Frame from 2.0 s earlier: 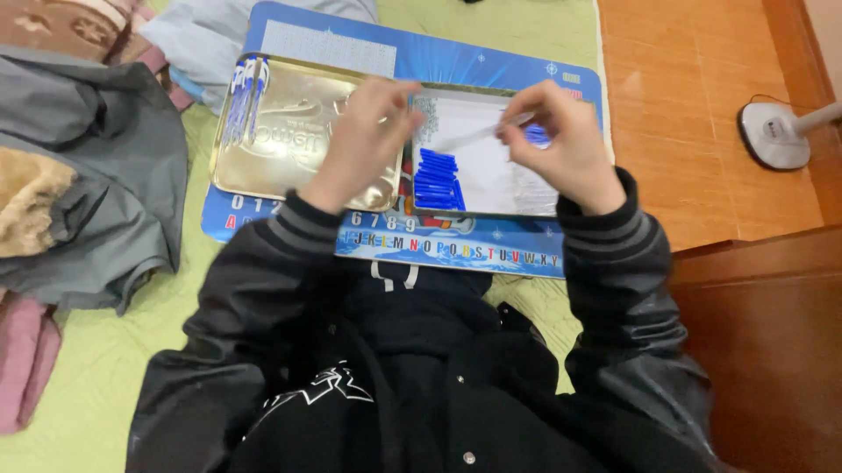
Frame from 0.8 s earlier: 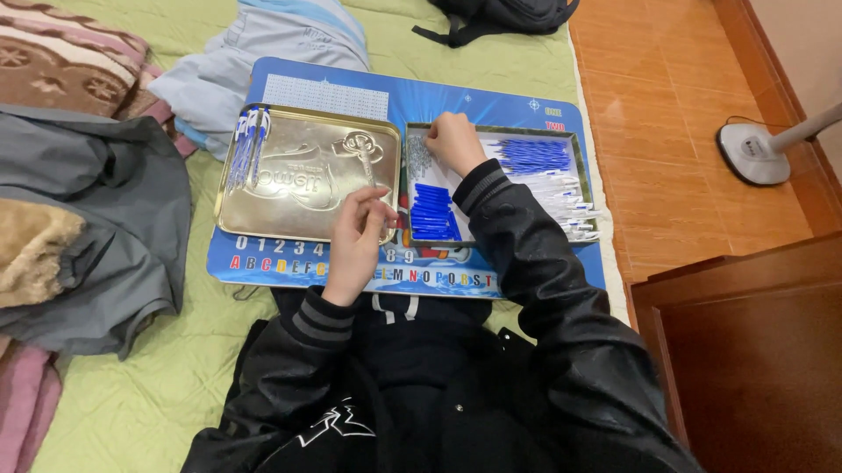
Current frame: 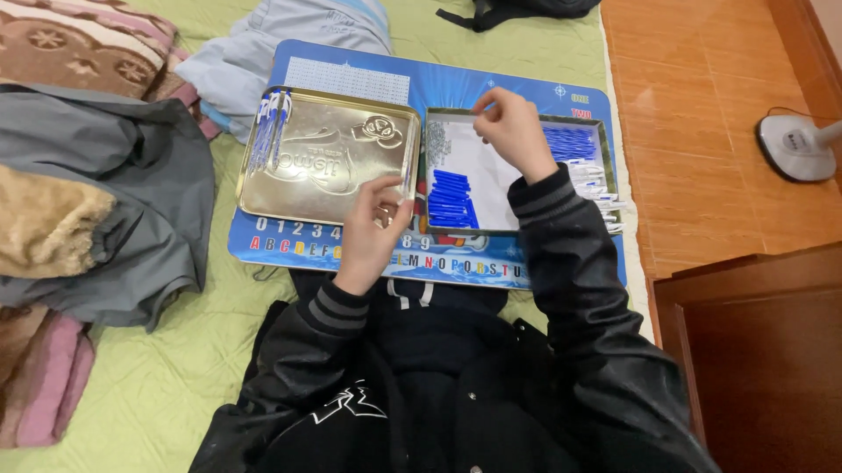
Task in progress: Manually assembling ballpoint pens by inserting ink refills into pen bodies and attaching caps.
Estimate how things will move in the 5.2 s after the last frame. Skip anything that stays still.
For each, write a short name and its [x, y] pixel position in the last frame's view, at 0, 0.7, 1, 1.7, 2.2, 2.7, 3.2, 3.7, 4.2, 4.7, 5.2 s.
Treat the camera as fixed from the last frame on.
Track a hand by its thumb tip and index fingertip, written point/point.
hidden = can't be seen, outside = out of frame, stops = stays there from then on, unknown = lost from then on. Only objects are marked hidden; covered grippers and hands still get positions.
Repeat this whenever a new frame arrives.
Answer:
clear pen barrel with white clip: [387, 210] [444, 216] [440, 214] [430, 205] [419, 206] [430, 218] [435, 223] [432, 220] [431, 216] [413, 208] [409, 214]
thin blue ink refill: hidden hidden hidden hidden [534, 132] [471, 211] [461, 215] [457, 209] [446, 207] [446, 187] hidden
small metal spring: [476, 113] [472, 203] [462, 202] hidden hidden hidden hidden hidden hidden hidden hidden
left hand: [412, 203]/[403, 177] [446, 218]/[455, 199] [445, 216]/[455, 197] [438, 210]/[443, 195] [433, 206]/[437, 191] [453, 214]/[461, 202] [453, 219]/[456, 211] [448, 215]/[451, 209] [447, 213]/[450, 205] [430, 203]/[435, 196] [430, 203]/[434, 198]
right hand: [482, 126]/[477, 117] [477, 203]/[473, 196] [463, 204]/[460, 197] [548, 139]/[550, 139] [546, 132]/[549, 128] [475, 212]/[467, 212] [471, 217]/[472, 214] [471, 206]/[472, 207] [446, 202]/[446, 192] [468, 175]/[472, 179] [460, 192]/[472, 188]

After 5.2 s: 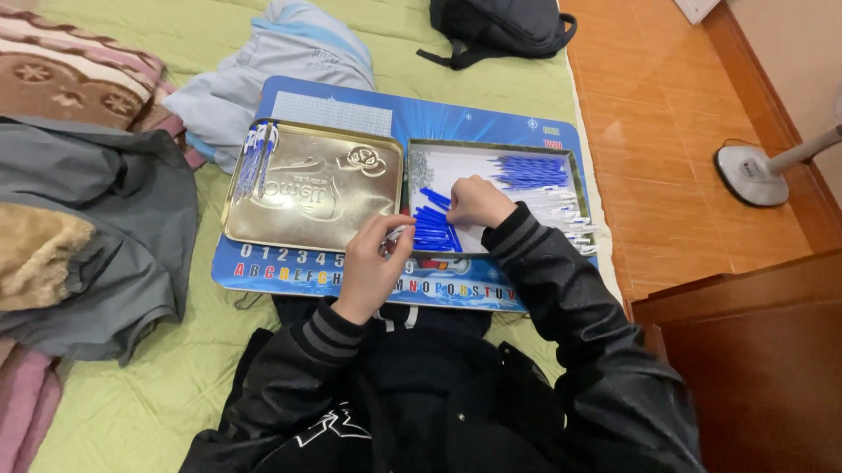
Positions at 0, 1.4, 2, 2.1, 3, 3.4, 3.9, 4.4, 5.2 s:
clear pen barrel with white clip: [392, 238] [402, 245] [413, 245] [416, 248] [334, 158] [286, 133] [285, 136] [282, 145] [276, 162]
clear pen barrel with white clip: hidden hidden hidden hidden hidden hidden hidden [535, 207] [521, 191]
blue plastic pen cap: [443, 210] [441, 229] [432, 236] [433, 238] [352, 142] [294, 124] [288, 131] stops
left hand: [411, 227]/[415, 222] [426, 236]/[431, 223] [431, 242]/[434, 227] [430, 245]/[433, 226] [353, 163]/[346, 150] [294, 135]/[282, 147] [290, 138]/[272, 134] [317, 116]/[302, 114] [442, 146]/[440, 145]
right hand: [441, 218]/[452, 214] [431, 234]/[431, 224] [438, 234]/[437, 227] [436, 234]/[435, 225] [510, 215]/[526, 158] [509, 198]/[524, 158] [544, 208]/[541, 199] [545, 208]/[542, 203] [536, 184]/[537, 184]

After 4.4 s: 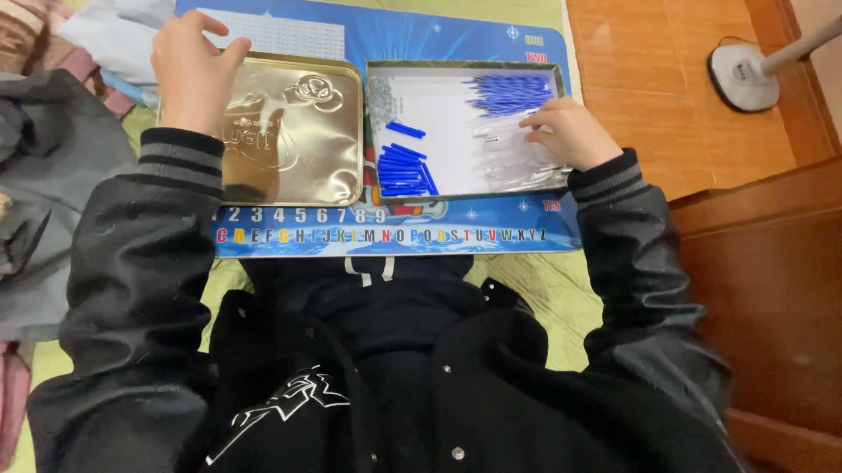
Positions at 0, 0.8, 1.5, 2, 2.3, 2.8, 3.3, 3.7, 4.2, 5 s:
clear pen barrel with white clip: [202, 78] [186, 104] stops
clear pen barrel with white clip: [516, 134] [499, 118] [334, 135] [317, 149] [301, 193] [384, 212] [387, 212] [380, 205] [371, 205] [380, 202]
thin blue ink refill: hidden hidden hidden hidden hidden hidden hidden hidden [500, 85] [425, 192]
small metal spring: hidden hidden hidden [402, 105] [415, 100] [403, 199] [403, 198] hidden hidden hidden
left hand: [243, 37]/[224, 35] [401, 68]/[398, 67] [334, 154]/[318, 138] [311, 160]/[308, 147] [293, 179]/[324, 178] [404, 206]/[412, 203] [407, 206]/[415, 200] [396, 199]/[409, 191] [387, 194]/[401, 183] [402, 197]/[409, 190]
right hand: [527, 134]/[524, 129] [516, 108]/[517, 108] [399, 108]/[397, 96] [402, 112]/[401, 104] [415, 100]/[417, 97] [409, 207]/[408, 194] [404, 202]/[405, 196] [504, 78]/[512, 92] [515, 91]/[517, 88] [444, 186]/[434, 188]

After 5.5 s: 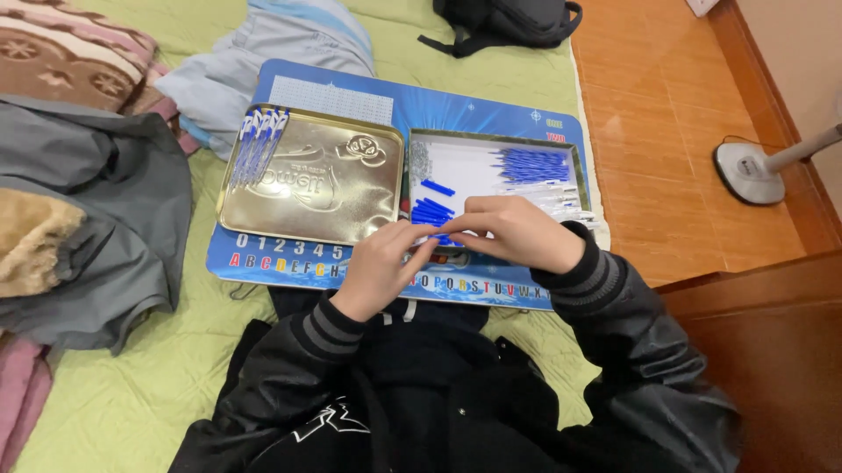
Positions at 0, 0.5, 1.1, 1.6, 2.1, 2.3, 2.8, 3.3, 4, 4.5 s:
clear pen barrel with white clip: [416, 244] [395, 241] [429, 3] [428, 103] [428, 163] [424, 198] [429, 231] [430, 232] [437, 236] [419, 223]
thin blue ink refill: [439, 235] [419, 233] hidden hidden hidden hidden hidden hidden hidden hidden
blue plastic pen cap: [438, 189] [438, 189] [438, 189] [438, 191] [452, 168] [454, 188] [465, 212] [457, 219] [452, 226] [434, 214]
left hand: [436, 240]/[437, 234] [422, 234]/[425, 225] outside/[425, 29] [457, 36]/[444, 58] [445, 160]/[440, 161] [434, 194]/[438, 189] [447, 227]/[452, 218] [444, 227]/[451, 217] [446, 241]/[451, 220] [418, 231]/[429, 204]
right hand: [451, 235]/[446, 234] [450, 173]/[449, 170] [439, 179]/[442, 183] [440, 194]/[442, 191] [450, 183]/[443, 161] [448, 193]/[447, 180] [470, 211]/[475, 197] [468, 217]/[465, 207] [456, 227]/[453, 215] [490, 219]/[479, 189]

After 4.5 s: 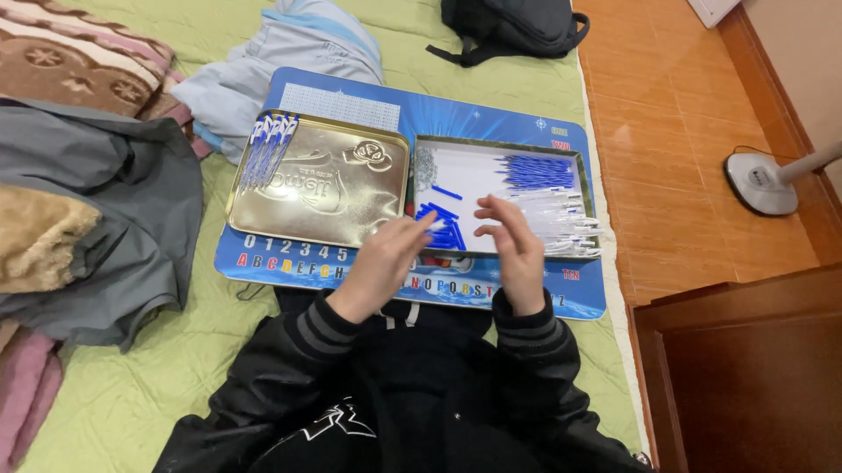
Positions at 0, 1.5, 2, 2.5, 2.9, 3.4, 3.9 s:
clear pen barrel with white clip: [426, 230] [302, 130] [295, 148] stops
clear pen barrel with white clip: hidden hidden [529, 201] [483, 173] [388, 176] [352, 193] [333, 209]
blue plastic pen cap: [441, 221] [302, 120] stops
left hand: [426, 237]/[436, 212] [305, 142]/[286, 127] [362, 124]/[352, 125] [463, 184]/[464, 162] [381, 198]/[386, 183] [354, 199]/[348, 191] [325, 200]/[332, 204]
right hand: [496, 226]/[486, 197] [534, 190]/[535, 191] [526, 200]/[532, 201] [491, 173]/[492, 164] [446, 164]/[441, 157] [431, 163]/[431, 160] [437, 169]/[435, 174]

